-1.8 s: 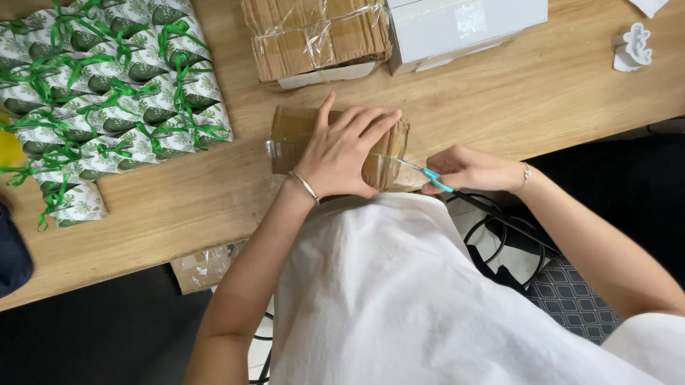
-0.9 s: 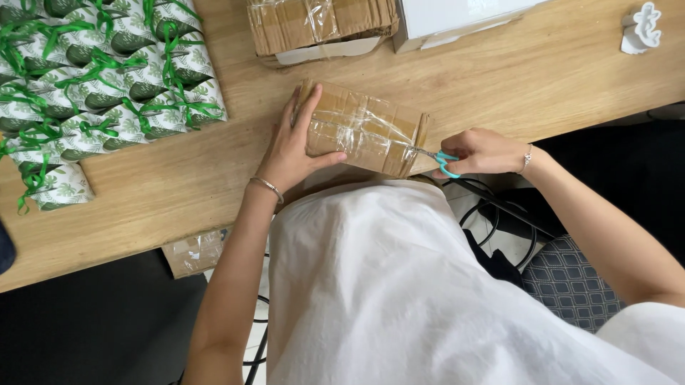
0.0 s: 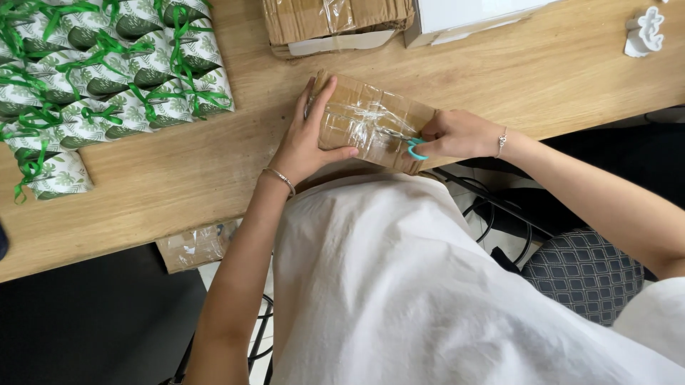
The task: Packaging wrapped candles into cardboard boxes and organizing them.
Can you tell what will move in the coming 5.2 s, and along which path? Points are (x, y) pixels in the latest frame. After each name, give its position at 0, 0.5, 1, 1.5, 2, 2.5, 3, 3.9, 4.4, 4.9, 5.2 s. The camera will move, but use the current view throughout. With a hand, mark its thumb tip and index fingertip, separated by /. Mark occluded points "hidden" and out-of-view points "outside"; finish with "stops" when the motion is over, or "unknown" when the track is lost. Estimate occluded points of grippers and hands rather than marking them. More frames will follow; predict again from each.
teal-handled scissors: (410, 142) (409, 140) (407, 141) (405, 141) (397, 141) (386, 138) (391, 144) (452, 117) (455, 137) stops
left hand: (359, 158)/(332, 77) (361, 158)/(332, 80) (359, 157)/(330, 79) (361, 159)/(331, 82) (362, 161)/(331, 84) (365, 159)/(307, 79) (364, 158)/(316, 86) (338, 77)/(311, 53) (342, 95)/(331, 85) (354, 148)/(307, 73) (321, 152)/(309, 81)
right hand: (414, 152)/(434, 152) (425, 146)/(429, 157) (420, 151)/(433, 155) (419, 149)/(424, 154) (410, 148)/(427, 155) (398, 150)/(426, 147) (408, 154)/(427, 144) (455, 121)/(455, 117) (436, 117)/(453, 89) (417, 179)/(398, 166) (407, 181)/(385, 170)

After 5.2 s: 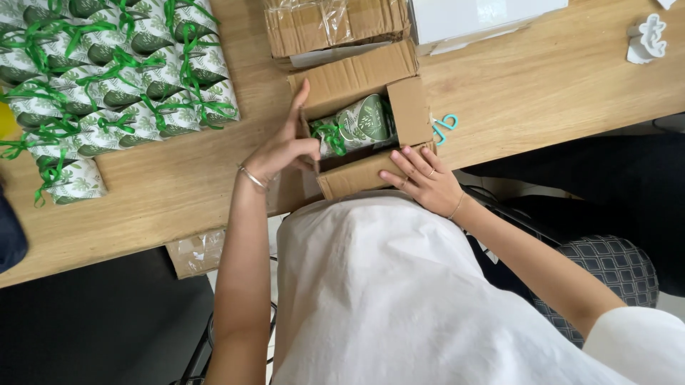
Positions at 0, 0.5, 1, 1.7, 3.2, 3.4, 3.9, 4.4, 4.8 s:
small brown cardboard box: (364, 124) (356, 124) (361, 125) (368, 121) (386, 120) stops
leaf-print wrapped candle with green ribbon: (355, 125) (355, 125) (355, 125) (355, 125) (415, 149) (424, 164) (231, 195) (139, 170) (139, 163)
left hand: (317, 152)/(306, 83) (306, 151)/(279, 111) (370, 185)/(300, 114) (359, 180)/(307, 113) (402, 172)/(399, 154) (401, 182)/(402, 171) (216, 218)/(213, 206) (114, 187)/(118, 170) (114, 177)/(118, 163)
right hand: (404, 182)/(381, 171) (412, 153)/(409, 138) (396, 136)/(426, 86) (444, 113)/(450, 103) (428, 172)/(416, 161) (435, 179)/(421, 177) (386, 180)/(371, 181) (311, 166)/(295, 161) (304, 171)/(291, 166)

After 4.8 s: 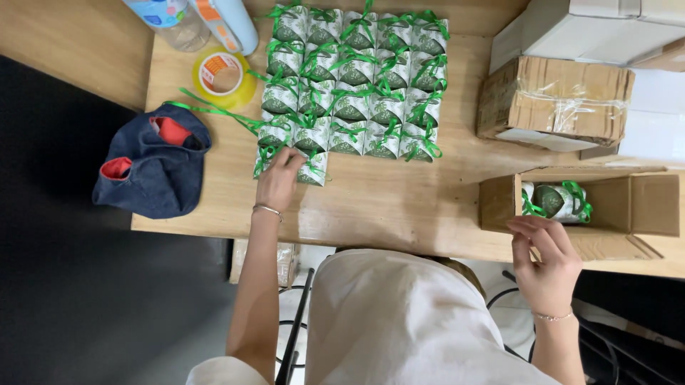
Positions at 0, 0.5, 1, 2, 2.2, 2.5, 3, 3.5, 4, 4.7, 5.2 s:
leaf-print wrapped candle with green ribbon: (559, 202) (559, 202) (559, 202) (575, 202) (614, 204) (596, 225) (363, 171) (349, 166) (349, 164) (341, 168) (341, 168)
leaf-print wrapped candle with green ribbon: (529, 199) (529, 199) (529, 199) (529, 199) (529, 199) (529, 199) (529, 199) (529, 199) (529, 199) (490, 200) (568, 213)
left hand: (293, 172)/(303, 161) (310, 171)/(302, 128) (504, 216)/(522, 202) (575, 248)/(572, 191) (590, 243)/(616, 182) (556, 239)/(601, 190) (357, 187)/(356, 155) (345, 179)/(348, 152) (341, 184)/(345, 144) (487, 229)/(493, 207) (567, 252)/(576, 214)
right hand: (522, 231)/(514, 223) (549, 232)/(542, 221) (602, 204)/(613, 201) (574, 214)/(582, 203) (608, 224)/(619, 213) (588, 240)/(591, 223) (499, 206)/(503, 182) (530, 224)/(541, 202) (567, 216)/(583, 201) (494, 206)/(502, 201) (584, 231)/(588, 219)

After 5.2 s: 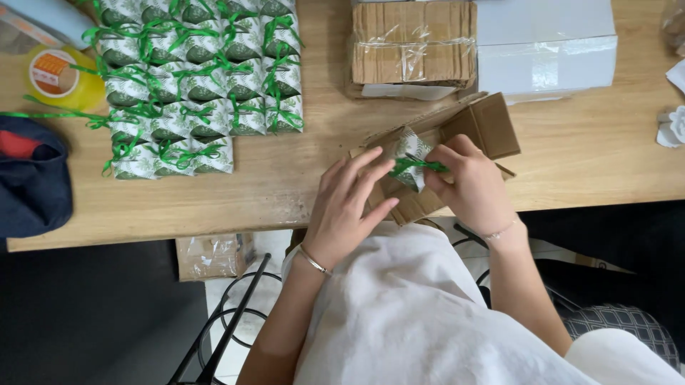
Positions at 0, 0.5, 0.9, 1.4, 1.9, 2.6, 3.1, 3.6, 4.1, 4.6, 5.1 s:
small brown cardboard box: (439, 155) (439, 155) (439, 155) (439, 155) (439, 155) (450, 159) (424, 153) (430, 154) (444, 158) (448, 163) (436, 162)
leaf-print wrapped candle with green ribbon: (411, 159) (336, 191) (258, 156) (258, 144) (254, 159) stops
left hand: (395, 201)/(389, 161) (319, 199)/(315, 193) (247, 159)/(246, 153) (248, 148)/(247, 141) (354, 191)/(332, 137) (384, 168)/(395, 154) (367, 130)/(360, 128) (406, 128)/(371, 111) (408, 171)/(406, 152) (433, 218)/(410, 167) (426, 208)/(422, 145)
right hand: (427, 176)/(429, 162) (346, 212)/(331, 194) (368, 176)/(362, 158) (389, 193)/(390, 177) (510, 173)/(527, 159) (503, 167)/(506, 129) (493, 165)/(491, 144) (475, 162)/(474, 159) (490, 125)/(504, 98) (502, 130)/(498, 119) (474, 124)/(473, 107)

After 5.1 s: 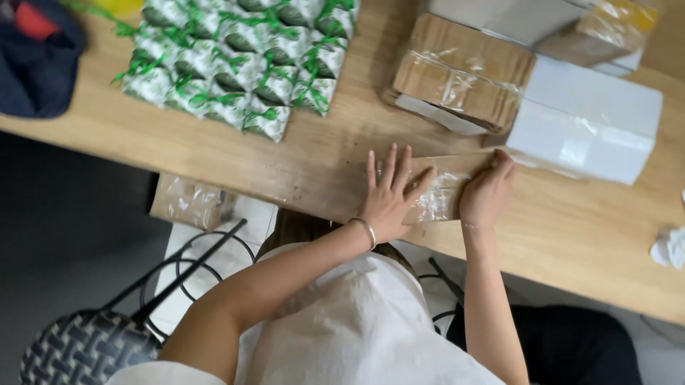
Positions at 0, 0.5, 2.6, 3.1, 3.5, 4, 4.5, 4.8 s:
small brown cardboard box: (441, 188) (422, 173) (165, 195) (162, 214) (164, 193) stops
teal-handled scissors: (483, 216) (483, 216) (483, 216) (483, 216) (483, 216) (483, 216) (484, 230) (484, 238)
taped ribbed cardboard box with white label: (462, 75) (462, 75) (462, 75) (462, 75) (462, 75) (462, 75) (462, 75) (470, 111)
left hand: (414, 228)/(434, 167) (404, 203)/(429, 150) (165, 211)/(146, 196) (163, 228)/(140, 214) (144, 249)/(134, 242) (275, 212)/(271, 202) (444, 138)/(431, 104) (425, 121)/(401, 103)
right hand: (488, 166)/(494, 150) (469, 146)/(465, 135) unknown

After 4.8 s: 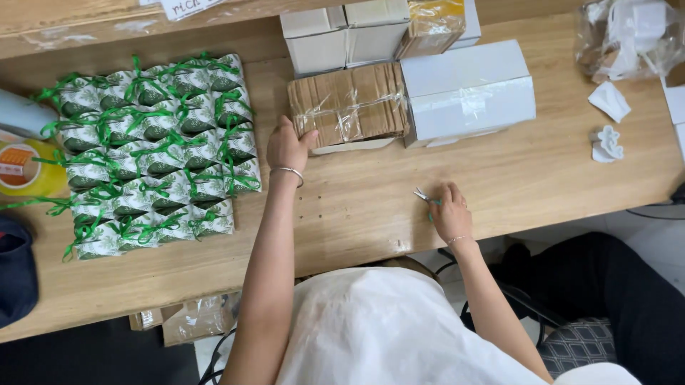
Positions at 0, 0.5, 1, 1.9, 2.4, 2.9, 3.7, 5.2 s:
teal-handled scissors: (429, 201) (430, 201) (421, 203) (378, 216) (378, 217) (375, 216) (385, 181) (379, 202)
taped ribbed cardboard box with white label: (349, 107) (338, 153) (344, 140) (341, 136) (341, 139) (341, 140) (338, 128) (342, 130)
left hand: (316, 131)/(290, 127) (291, 156)/(280, 141) (379, 162)/(349, 129) (350, 194)/(347, 166) (348, 201)/(347, 168) (346, 200)/(346, 169) (343, 180)/(343, 152) (346, 180)/(342, 162)
right hand: (431, 206)/(445, 184) (431, 211)/(437, 198) (428, 212)/(433, 204) (382, 223)/(382, 228) (381, 223)/(380, 230) (377, 221)/(383, 229) (391, 197)/(406, 176) (389, 212)/(397, 202)

